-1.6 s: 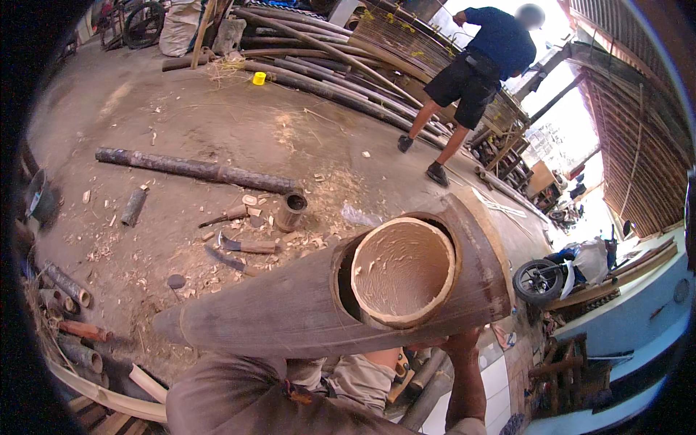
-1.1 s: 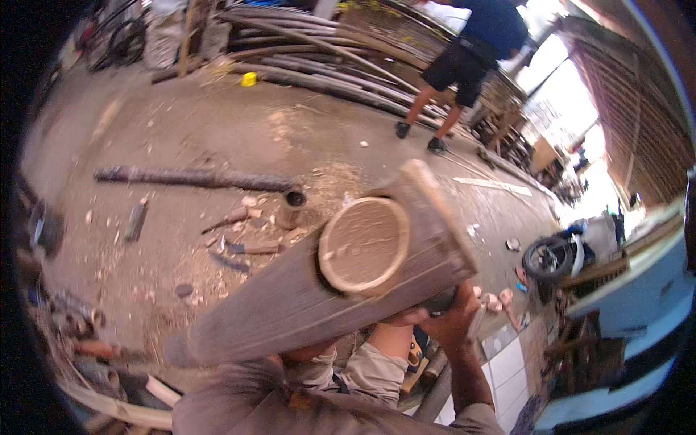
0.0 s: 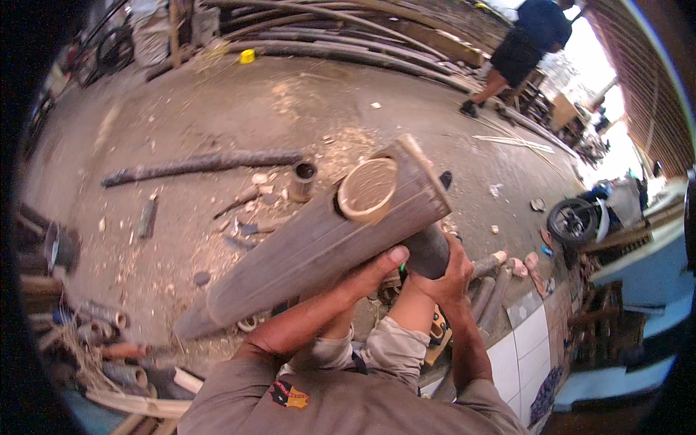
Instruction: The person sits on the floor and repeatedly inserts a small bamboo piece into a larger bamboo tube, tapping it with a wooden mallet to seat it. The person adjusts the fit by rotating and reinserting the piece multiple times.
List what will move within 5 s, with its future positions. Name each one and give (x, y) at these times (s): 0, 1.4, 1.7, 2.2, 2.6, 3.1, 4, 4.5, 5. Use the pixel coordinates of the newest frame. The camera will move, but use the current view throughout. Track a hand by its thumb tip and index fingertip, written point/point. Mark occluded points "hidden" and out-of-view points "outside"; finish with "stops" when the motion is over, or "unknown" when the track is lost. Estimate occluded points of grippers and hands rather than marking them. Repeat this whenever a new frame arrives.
large gray-brown bamboo tube: (299, 252) (289, 250) (285, 248) (276, 252) (276, 254) (275, 256) (269, 267) (270, 275) (268, 280)
short dark bamboo piece: (420, 241) (380, 259) (375, 257) (373, 256) (370, 259) (374, 258) (376, 260) (401, 234) (399, 231)
left hand: (380, 259)/(382, 252) (185, 269)/(199, 258) (186, 258)/(202, 251) (186, 269)/(212, 258) (189, 266)/(215, 258) (186, 277)/(208, 268) (211, 280)/(222, 279) (201, 295)/(213, 285) (206, 300)/(215, 288)
right hand: (409, 266)/(443, 231) (411, 212)/(400, 208) (407, 207)/(397, 201) (403, 205)/(391, 200) (398, 211)/(389, 203) (398, 207)/(388, 203) (409, 222)/(399, 218) (422, 223)/(421, 221) (416, 228)/(413, 222)

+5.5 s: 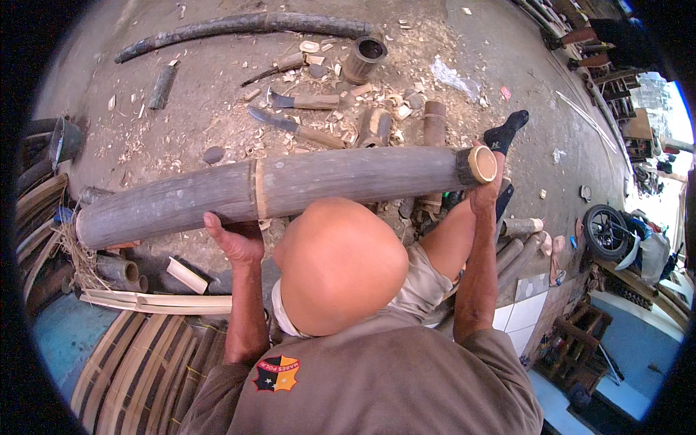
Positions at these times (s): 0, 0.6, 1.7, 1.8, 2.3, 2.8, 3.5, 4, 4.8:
large gray-brown bamboo tube: (285, 184) (279, 171) (318, 158) (311, 154) (311, 118) (316, 113) (285, 138) (290, 135) (328, 152)
short dark bamboo piece: (474, 166) (465, 166) (391, 208) (379, 194) (394, 169) (414, 173) (366, 196) (364, 186) (372, 188)
left hand: (202, 214)/(216, 187) (226, 189)/(247, 167) (229, 133)/(265, 127) (224, 125)/(250, 122) (218, 93)/(232, 89) (241, 86)/(242, 109) (232, 115)/(240, 126) (234, 116)/(243, 126) (228, 171)/(234, 172)
right hand: (482, 159)/(478, 149) (476, 163)/(472, 151) (400, 208)/(405, 189) (374, 217)/(400, 191) (394, 193)/(412, 176) (330, 216)/(333, 214) (377, 230)/(381, 227) (383, 223)/(393, 207) (466, 227)/(472, 230)

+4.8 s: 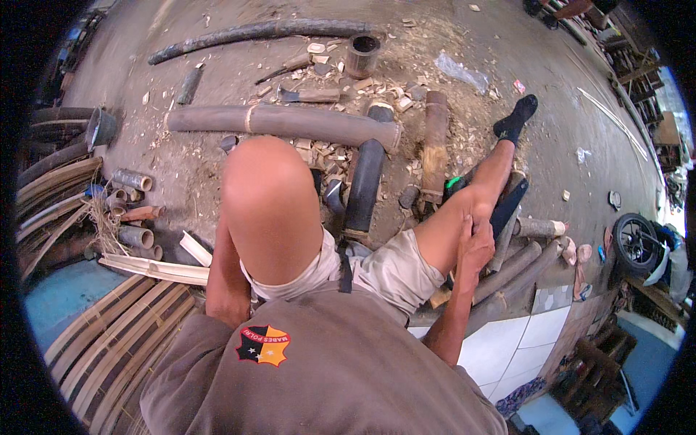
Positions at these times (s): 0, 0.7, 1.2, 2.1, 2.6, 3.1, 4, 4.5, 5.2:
left hand: (239, 153)/(247, 157) (263, 111)/(253, 87) (304, 102)/(288, 74) (297, 112)/(286, 88) (297, 111)/(286, 88) (350, 64)/(340, 31) (422, 148)/(416, 134) (443, 154)/(438, 140) (449, 166)/(443, 148)
right hand: (468, 219)/(476, 224) (479, 214)/(484, 228) (496, 227)/(506, 231) (466, 311)/(502, 299) (478, 307)/(505, 290) (533, 187)/(537, 196) (434, 132)/(441, 127) (454, 133)/(461, 134) (454, 139)/(459, 140)

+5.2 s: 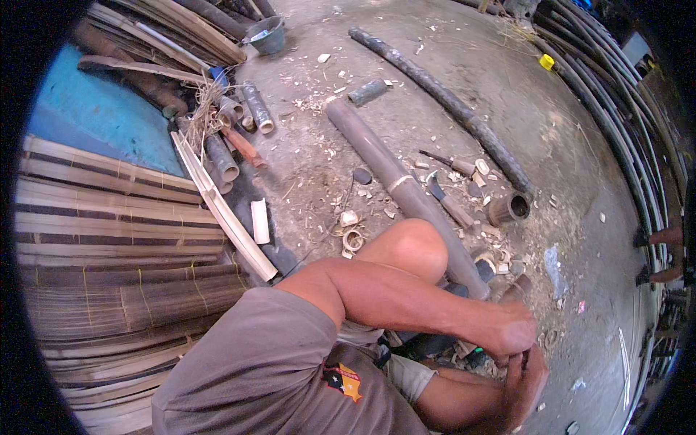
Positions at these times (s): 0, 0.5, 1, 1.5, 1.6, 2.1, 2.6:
left hand: (500, 357)/(507, 342) (502, 328)/(514, 324) (526, 313)/(544, 301) (532, 316)/(546, 302) (530, 318)/(546, 304) (522, 325)/(544, 308) (529, 322)/(545, 306)
right hand: (519, 349)/(520, 348) (516, 347)/(523, 339) (518, 351)/(533, 334) (516, 361)/(532, 342) stops

